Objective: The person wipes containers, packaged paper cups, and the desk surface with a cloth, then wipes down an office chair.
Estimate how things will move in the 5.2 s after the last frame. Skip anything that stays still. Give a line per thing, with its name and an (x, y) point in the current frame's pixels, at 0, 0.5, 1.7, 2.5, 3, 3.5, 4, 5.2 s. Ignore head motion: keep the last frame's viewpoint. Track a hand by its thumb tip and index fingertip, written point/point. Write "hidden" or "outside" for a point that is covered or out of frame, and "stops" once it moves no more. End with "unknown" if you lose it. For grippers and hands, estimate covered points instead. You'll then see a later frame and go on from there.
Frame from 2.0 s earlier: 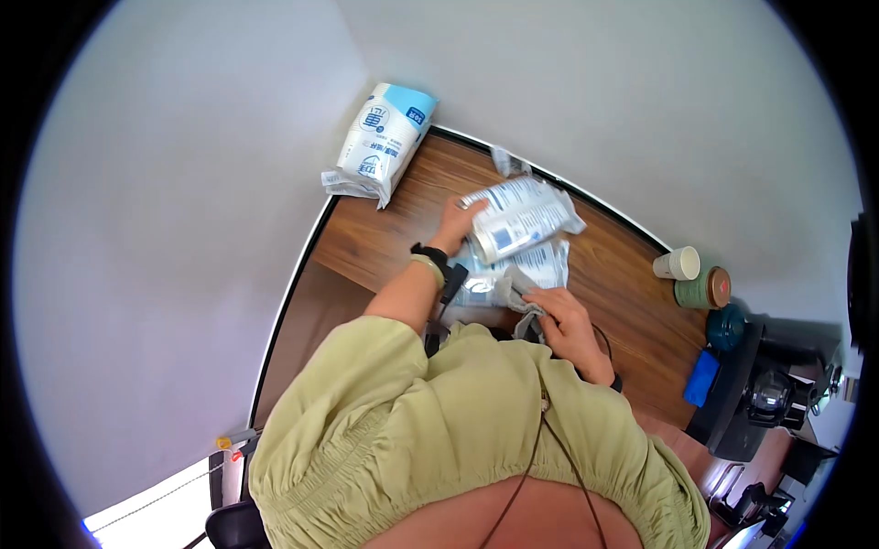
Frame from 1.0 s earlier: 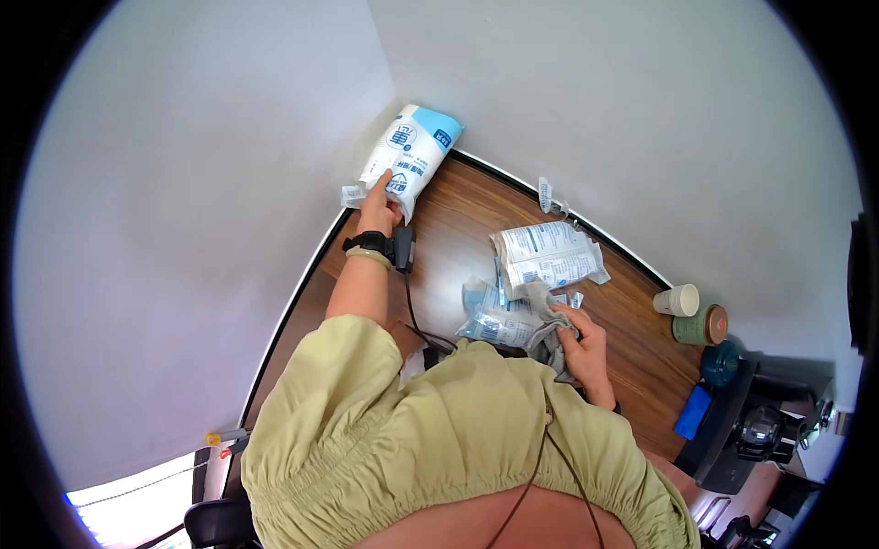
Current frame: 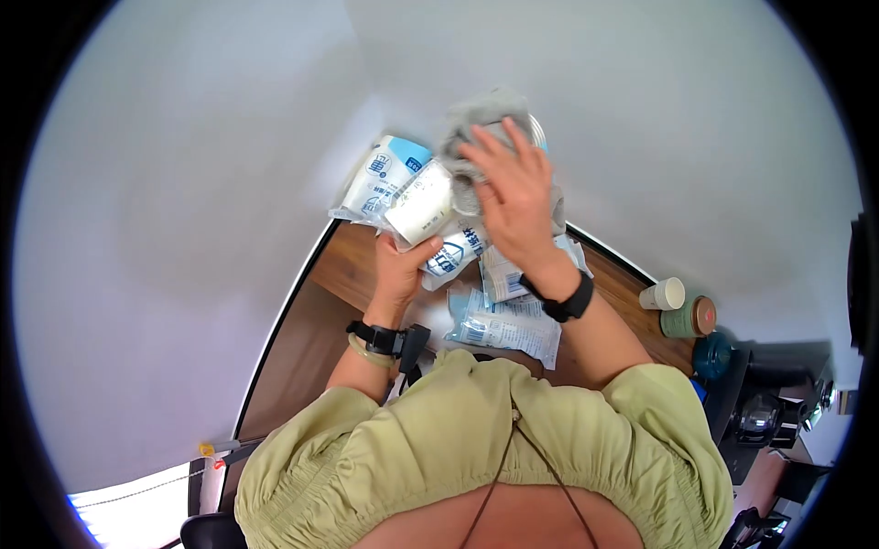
grey cleaning cloth: (492, 144) (503, 130) (551, 179) (510, 290) (498, 315) (552, 294) (555, 294) (380, 229)
blue and white pack of paper cups: (442, 209) (449, 201) (456, 208) (512, 221) (462, 241) (432, 303) stops
blue and white pack of paper cups: (380, 178) (380, 178) (380, 178) (380, 178) (380, 178) (380, 178) (382, 177) (465, 175)
left hand: (439, 241)/(425, 208) (434, 237)/(419, 205) (369, 238)/(416, 215) (447, 251)/(383, 196) (433, 257)/(420, 231) (395, 232)/(385, 234) (362, 193)/(361, 197) (391, 230)/(394, 206)
right hand: (487, 180)/(471, 149) (524, 160)/(505, 131) (586, 170)/(570, 153) (523, 220)/(493, 219) (467, 320)/(453, 295) (545, 311)/(548, 264) (541, 308)/(552, 273) (407, 256)/(367, 235)

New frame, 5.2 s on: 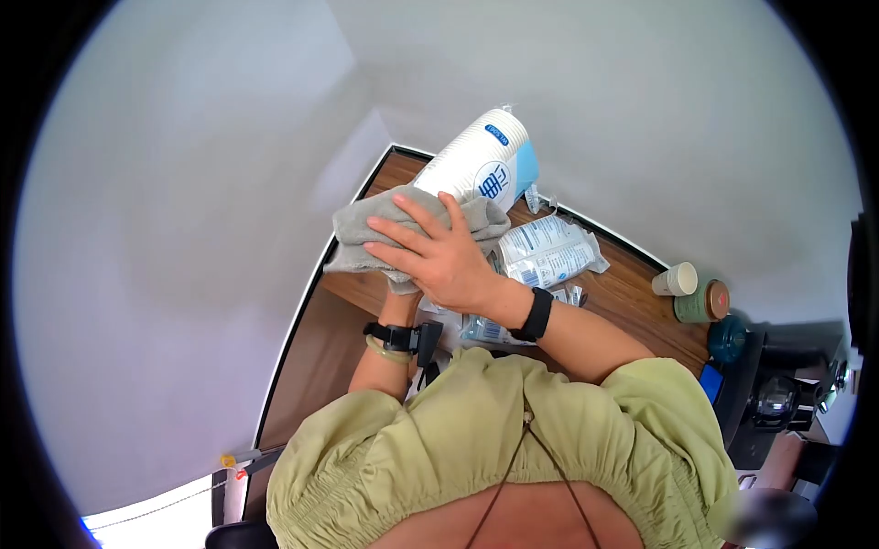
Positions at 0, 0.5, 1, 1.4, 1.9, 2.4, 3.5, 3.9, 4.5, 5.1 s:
grey cleaning cloth: (391, 231) (403, 216) (435, 205) (537, 117) (495, 273) (484, 284) (410, 177) (389, 241) (409, 161) (371, 200)
blue and white pack of paper cups: (474, 172) (490, 173) (471, 159) (448, 164) (462, 186) (476, 189) (337, 287) (337, 280) (337, 281) (339, 288)
left hand: (402, 230)/(403, 206) (436, 237)/(411, 207) (412, 227)/(417, 205) (389, 215)/(423, 192) (429, 247)/(445, 207) (410, 232)/(437, 209) (308, 332)/(312, 322) (303, 323)/(313, 314) (303, 323)/(309, 314) (306, 331)/(313, 321)
right hand: (419, 256)/(379, 237) (442, 244)/(403, 229) (455, 260)/(424, 235) (546, 177)/(554, 127) (505, 234)/(507, 197) (500, 227)/(473, 218) (424, 197)/(422, 169) (406, 257)/(392, 254) (413, 164)/(410, 154) (354, 238)/(350, 224)

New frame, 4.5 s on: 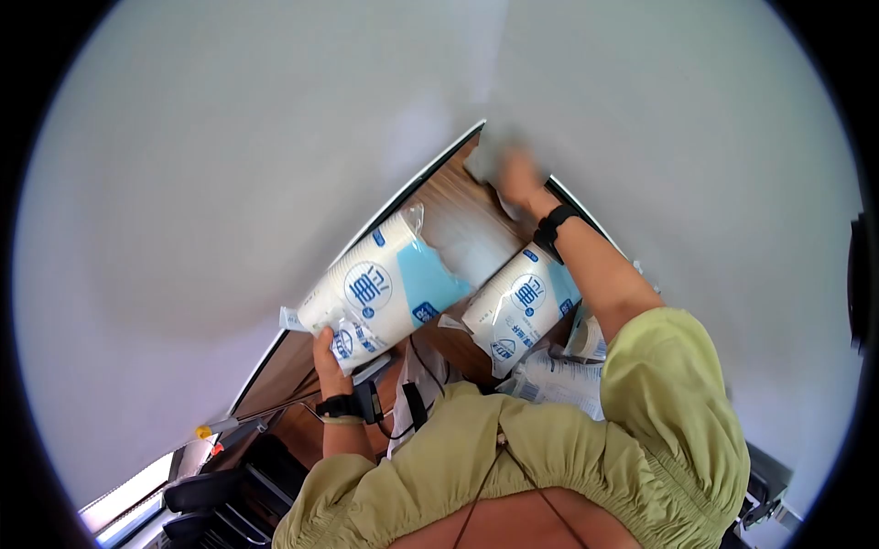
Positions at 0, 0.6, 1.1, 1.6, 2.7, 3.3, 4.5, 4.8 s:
grey cleaning cloth: (494, 162) (438, 195) (543, 196) (700, 358) (692, 389) (691, 387) (704, 410) (696, 415)
blue and white pack of paper cups: (522, 305) (522, 305) (522, 305) (522, 305) (498, 205) (501, 172) (503, 182) (503, 182)
blue and white pack of paper cups: (378, 291) (375, 296) (400, 239) (477, 176) hidden (515, 211) stops
clear printed bag of paper cups: (560, 382) (560, 382) (560, 382) (560, 382) (560, 382) (560, 382) (600, 390) (602, 395)
left hand: (323, 326)/(329, 310) (324, 335)/(332, 317) (348, 276)/(357, 261) (451, 193)/(438, 185) (458, 217)/(447, 202) (474, 191)/(449, 160) (567, 379)/(568, 342) (565, 389)/(565, 369)
right hand: (499, 168)/(498, 154) (406, 235)/(404, 215) (566, 204)/(552, 179) (705, 395)/(712, 355) (698, 415)/(708, 381) (698, 415)/(708, 382) (707, 436)/(714, 418) (698, 439)/(704, 421)

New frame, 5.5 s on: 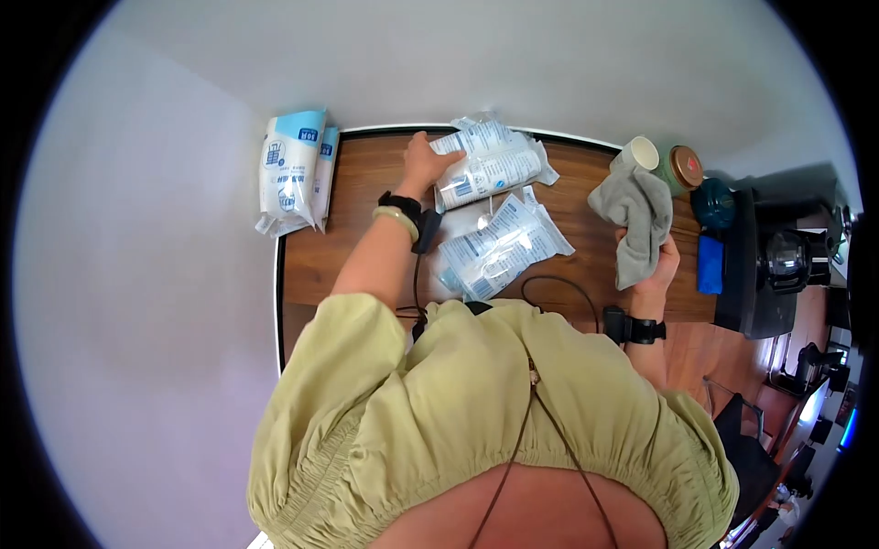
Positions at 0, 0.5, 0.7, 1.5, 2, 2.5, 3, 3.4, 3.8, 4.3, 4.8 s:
grey cleaning cloth: (636, 215) (630, 221) (624, 215) (618, 205) (627, 221) (623, 230) (637, 223) (483, 144) (490, 233) (518, 229) (527, 229)
clear printed bag of paper cups: (490, 165) (505, 183) (452, 166) (257, 146) (276, 155) stops
clear printed bag of paper cups: (501, 247) (501, 247) (501, 247) (501, 247) (515, 254) (520, 252) (489, 177) (452, 148) (254, 125) (240, 131) (244, 137)
left hand: (461, 155)/(425, 138) (473, 193)/(457, 178) (416, 184)/(394, 162) (280, 151)/(261, 144) (500, 261)/(485, 245) (500, 249)/(475, 239) (463, 180)/(471, 181) (434, 160)/(446, 156) (225, 145)/(235, 145) (211, 135)/(205, 137) (222, 139)/(216, 152)
right hand: (657, 230)/(647, 213) (654, 237)/(641, 219) (648, 228)/(634, 211) (646, 216)/(630, 199) (654, 237)/(642, 216) (648, 244)/(637, 224) (670, 229)/(653, 198) (500, 167)/(490, 130) (502, 225)/(491, 213) (532, 223)/(526, 208) (539, 209)/(530, 202)

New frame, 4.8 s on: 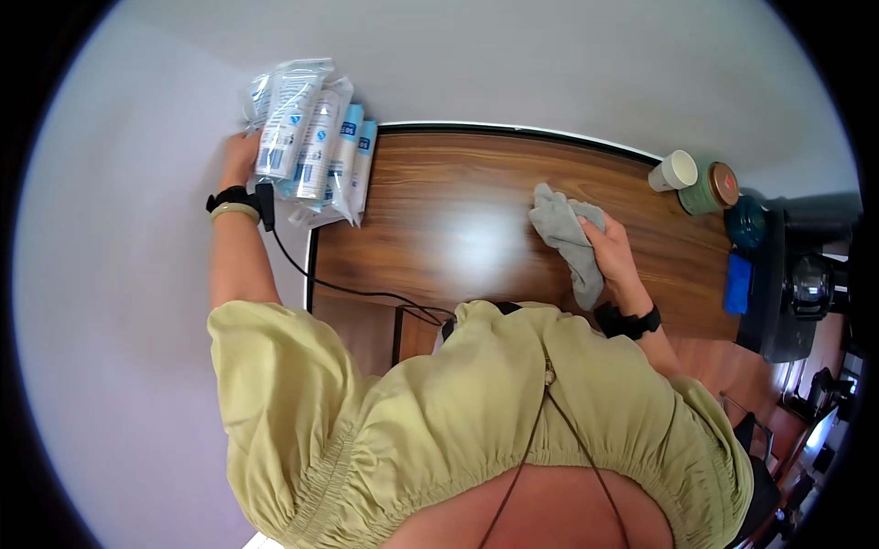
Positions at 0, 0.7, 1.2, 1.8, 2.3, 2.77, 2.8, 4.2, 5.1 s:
grey cleaning cloth: (569, 236) (598, 188) (565, 160) (405, 137) (415, 135) (583, 191) (577, 201) (366, 302) (307, 340)
left hand: (264, 125)/(257, 138) (294, 149)/(266, 124) (327, 271)/(313, 259) (328, 319)/(318, 311) (339, 328)/(329, 319) (392, 289)/(386, 278) (399, 287)/(393, 275) (314, 361)/(309, 348) (335, 433)/(327, 424)
right hand: (582, 217)/(573, 209) (594, 198)/(611, 175) (556, 147)/(576, 133) (407, 154)/(398, 131) (423, 146)/(414, 132) (594, 228)/(577, 201) (594, 241)/(575, 215) (376, 312)/(357, 284) (322, 355)/(301, 346)

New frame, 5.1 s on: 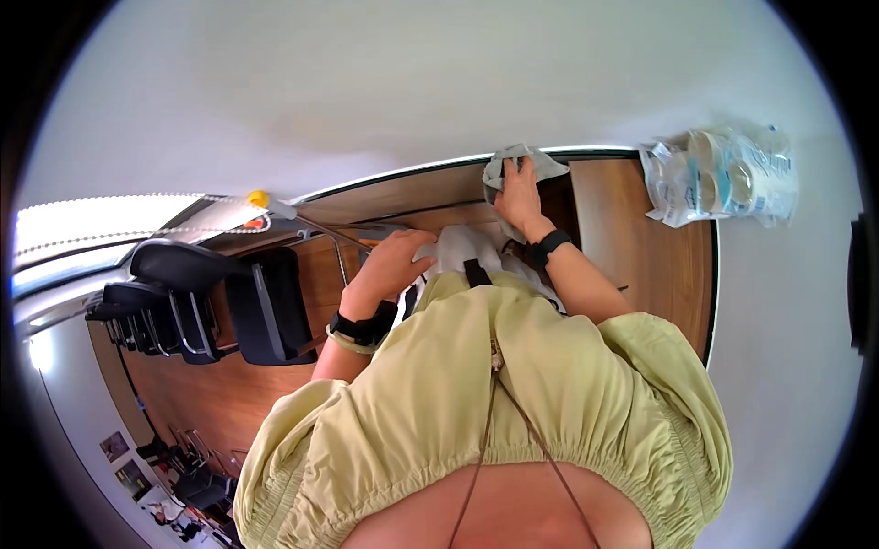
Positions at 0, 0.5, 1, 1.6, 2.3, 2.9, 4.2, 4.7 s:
grey cleaning cloth: (519, 167) (380, 185) (320, 207) (529, 209) (598, 259) (616, 377) (579, 228) (558, 197)
left hand: (431, 259)/(432, 238) (324, 274)/(321, 256) (304, 287)/(299, 268) (380, 232)/(383, 210) (458, 234)/(466, 216) (494, 231)/(504, 213) (585, 264)/(571, 235) (572, 231)/(578, 206)
right hand: (504, 190)/(506, 158) (371, 210)/(369, 188) (320, 228)/(310, 216) (548, 221)/(540, 195) (583, 298)/(609, 269) (579, 389)/(618, 392) (612, 317)/(619, 301) (614, 352)/(616, 335)

